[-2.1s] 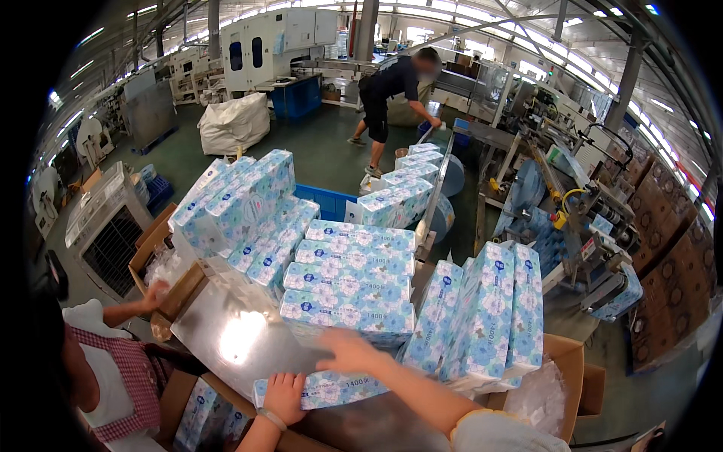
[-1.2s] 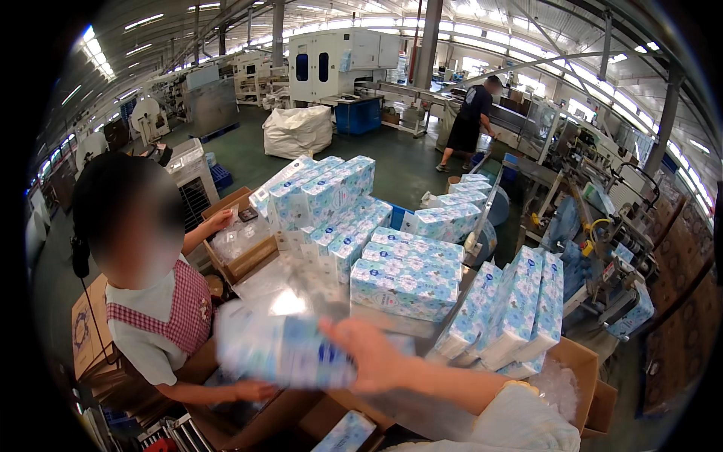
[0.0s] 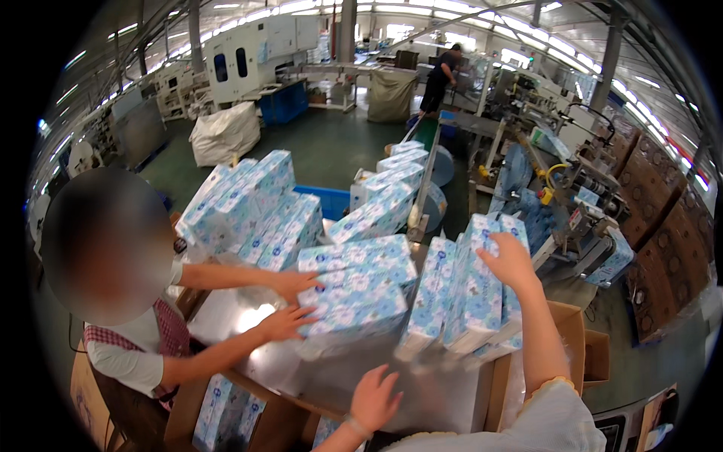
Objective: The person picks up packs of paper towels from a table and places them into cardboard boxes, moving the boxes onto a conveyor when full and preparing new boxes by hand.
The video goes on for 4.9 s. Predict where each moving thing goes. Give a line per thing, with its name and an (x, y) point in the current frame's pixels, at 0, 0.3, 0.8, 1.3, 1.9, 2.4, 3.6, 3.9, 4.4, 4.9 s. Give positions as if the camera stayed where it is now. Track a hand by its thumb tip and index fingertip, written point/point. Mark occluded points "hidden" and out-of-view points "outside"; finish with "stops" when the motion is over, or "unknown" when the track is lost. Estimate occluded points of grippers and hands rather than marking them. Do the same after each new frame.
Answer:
blue floral paper towel pack: (428, 296) (431, 285) (387, 354) (236, 408) outside hidden hidden hidden hidden hidden
blue floral paper towel pack: (477, 282) (476, 285) (467, 284) (430, 286) outside (294, 449) outside stops
small clear plastic hook: hidden hidden hidden hidden hidden hidden hidden (542, 357) (337, 451) hidden
left hand: (399, 396)/(395, 373) (434, 346)/(433, 323) (399, 381)/(377, 348) outside outside outside outside/(311, 447) outside/(323, 446) outside/(324, 451) outside
right hand: (475, 256)/(487, 241) (463, 254)/(482, 236) (450, 256)/(473, 227) (416, 287)/(415, 234) outside outside (561, 383)/(563, 378) (532, 372)/(534, 361) (342, 443)/(338, 434) (332, 446)/(326, 447)

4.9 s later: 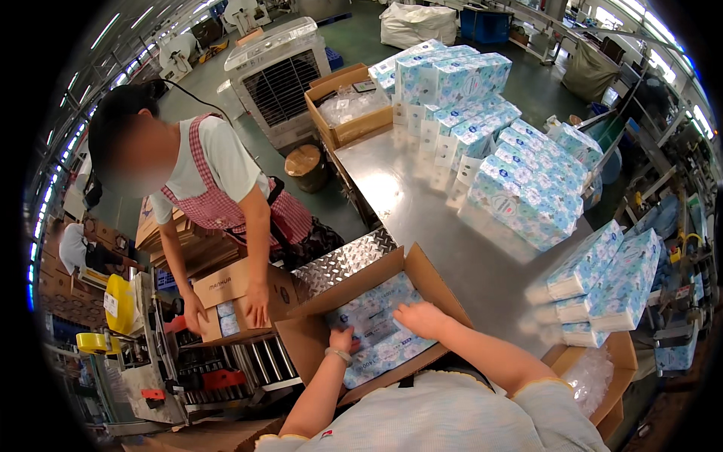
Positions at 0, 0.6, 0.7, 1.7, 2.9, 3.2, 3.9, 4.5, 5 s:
blue floral paper towel pack: (520, 209) (520, 209) (520, 209) (352, 230) (351, 306) stops
blue floral paper towel pack: (531, 181) (531, 181) (531, 181) (513, 198) (378, 326) stops
blue floral paper towel pack: (575, 144) (575, 144) (575, 144) (575, 144) (575, 144) (575, 144) (584, 148) (564, 84) hidden
left hand: (354, 325)/(350, 326) (471, 260)/(476, 248) (506, 238)/(515, 221) (384, 288)/(354, 253) (384, 320)/(369, 294) (371, 324)/(358, 297) (362, 329)/(349, 299) (366, 325)/(352, 296) (379, 323)/(365, 300)
right hand: (411, 320)/(405, 317) (579, 401)/(593, 403) (605, 391)/(620, 392) (511, 211)/(525, 172) (522, 198)/(523, 192) (563, 164)/(568, 157) (562, 152)/(556, 138) (563, 116)/(574, 101) (500, 216)/(500, 204)

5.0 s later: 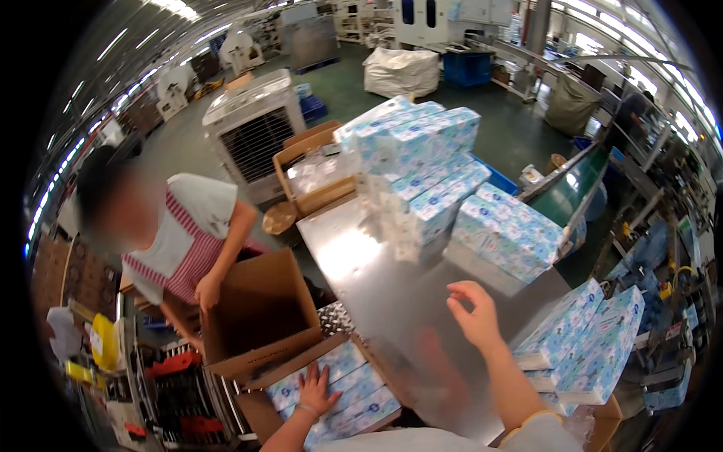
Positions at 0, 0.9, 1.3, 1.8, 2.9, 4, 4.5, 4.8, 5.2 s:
brown cardboard box: (325, 398) (276, 410) (237, 423) (244, 427) (185, 387) hidden hidden hidden hidden
left hand: (339, 393)/(325, 371) (238, 434)/(237, 428) outside/(245, 443) (241, 429)/(224, 416) (188, 391)/(175, 382) unknown
right hand: (450, 305)/(450, 292) (330, 392)/(333, 384) (257, 430)/(252, 405) (278, 431)/(288, 409) (201, 377)/(207, 362) unknown

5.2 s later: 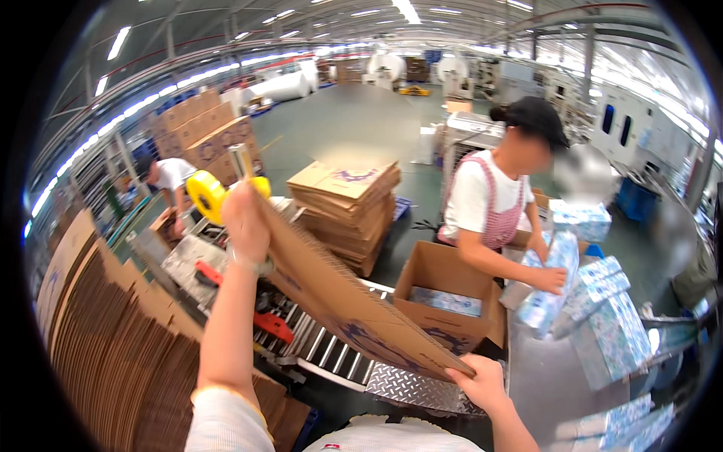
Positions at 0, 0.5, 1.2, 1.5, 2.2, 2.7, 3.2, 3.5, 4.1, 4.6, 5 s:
blue floral paper towel pack: (638, 429) (638, 429) (638, 429) (638, 429) (638, 429) (638, 429) (638, 429) (638, 429) (633, 445) (624, 442) (637, 434)
blue floral paper towel pack: (604, 418) (604, 418) (604, 418) (604, 418) (604, 418) (604, 418) (604, 418) (604, 418) (613, 421) (565, 408) (574, 357)
brown cardboard box: (350, 299) (373, 348) (466, 361) (465, 364) (438, 365) (461, 361) (447, 370) (474, 367) (461, 358) stops
left hand: (261, 190)/(271, 198) (351, 330)/(324, 305) (416, 386)/(430, 349) (430, 403)/(441, 370) (393, 354)/(393, 328) (419, 356)/(422, 361) (386, 357)/(377, 351) (455, 342)/(461, 322) (595, 434)/(608, 430) (564, 418)/(587, 394) (554, 381)/(562, 345)
right hand: (445, 374)/(455, 351) (427, 390)/(425, 388) (489, 367)/(504, 340) (468, 355)/(465, 343) (487, 337)/(489, 336) (419, 363)/(420, 359) (514, 381)/(528, 364) (574, 377)/(585, 367) unknown

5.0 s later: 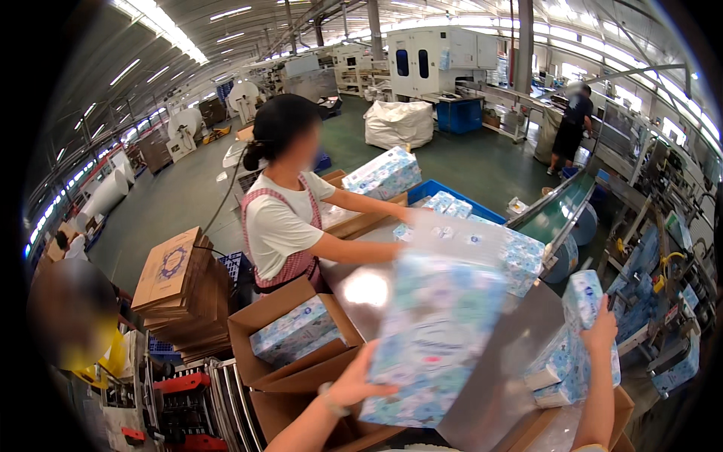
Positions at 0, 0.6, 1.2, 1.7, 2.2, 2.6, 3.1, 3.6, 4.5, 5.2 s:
blue floral paper towel pack: (590, 328) (298, 419) (355, 429) (376, 415) (376, 415) (376, 415) (376, 415) hidden hidden hidden
blue floral paper towel pack: (549, 362) (549, 362) (549, 362) (565, 344) (492, 365) (485, 378) (332, 364) (336, 378) (341, 394) (354, 396)
blue floral paper towel pack: (561, 391) (561, 391) (561, 391) (561, 391) (561, 391) (571, 361) (486, 336) (316, 420) (368, 426) (368, 426)
left hand: (401, 391)/(392, 345) (348, 441)/(351, 427) (342, 443)/(340, 435) (384, 382)/(388, 374) (460, 378)/(491, 356) (466, 378)/(491, 357) (332, 416)/(310, 386) (376, 450)/(371, 426) (369, 399)/(369, 377) (370, 412)/(367, 395)
right hand: (585, 331)/(609, 295) (353, 424)/(320, 402) (352, 412)/(355, 408) (559, 339)/(584, 331) (499, 383)/(510, 356) (567, 355)/(596, 346) (493, 359)/(491, 322) (339, 420)/(300, 427) (492, 377)/(491, 367) (563, 449)/(571, 447)

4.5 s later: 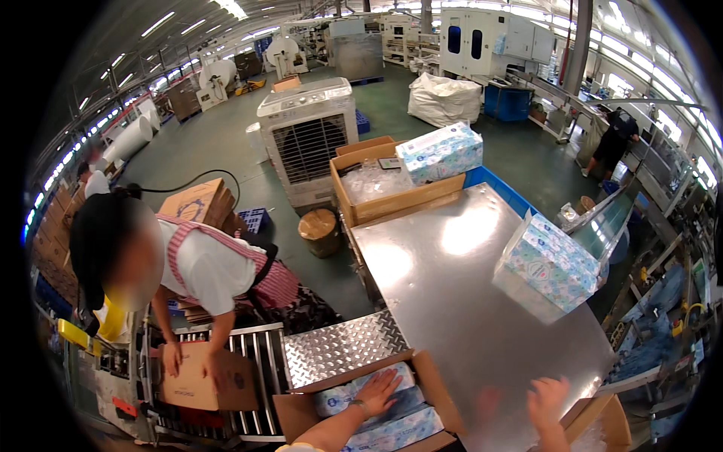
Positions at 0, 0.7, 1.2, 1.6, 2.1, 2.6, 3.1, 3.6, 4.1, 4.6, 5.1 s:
blue floral paper towel pack: (544, 271) (544, 271) (544, 271) (544, 271) (544, 271) (544, 271) (544, 271) (544, 271) (549, 268) (498, 332) (494, 361)
blue floral paper towel pack: (563, 245) (563, 245) (563, 245) (563, 245) (563, 245) (563, 245) (563, 245) (563, 245) (563, 245) (563, 245) (549, 270)
small clear plastic hook: hidden hidden hidden (562, 439) (404, 416) hidden hidden hidden hidden hidden hidden
left hand: (394, 400)/(400, 377) (389, 409)/(388, 389) (361, 410)/(349, 402) (413, 420)/(416, 406) (385, 430)/(388, 428) (328, 400)/(334, 404) (369, 409)/(369, 407) (366, 403)/(367, 403) (412, 369)/(414, 365) (479, 350)/(487, 315) (478, 366)/(505, 351)
right hand: (533, 399)/(536, 389) outside outside (567, 439)/(566, 445) (424, 410)/(421, 418) (417, 418)/(412, 419) (534, 446)/(536, 441) (579, 394)/(587, 388) (540, 277)/(555, 256) (539, 274)/(547, 247) (561, 306)/(581, 278)

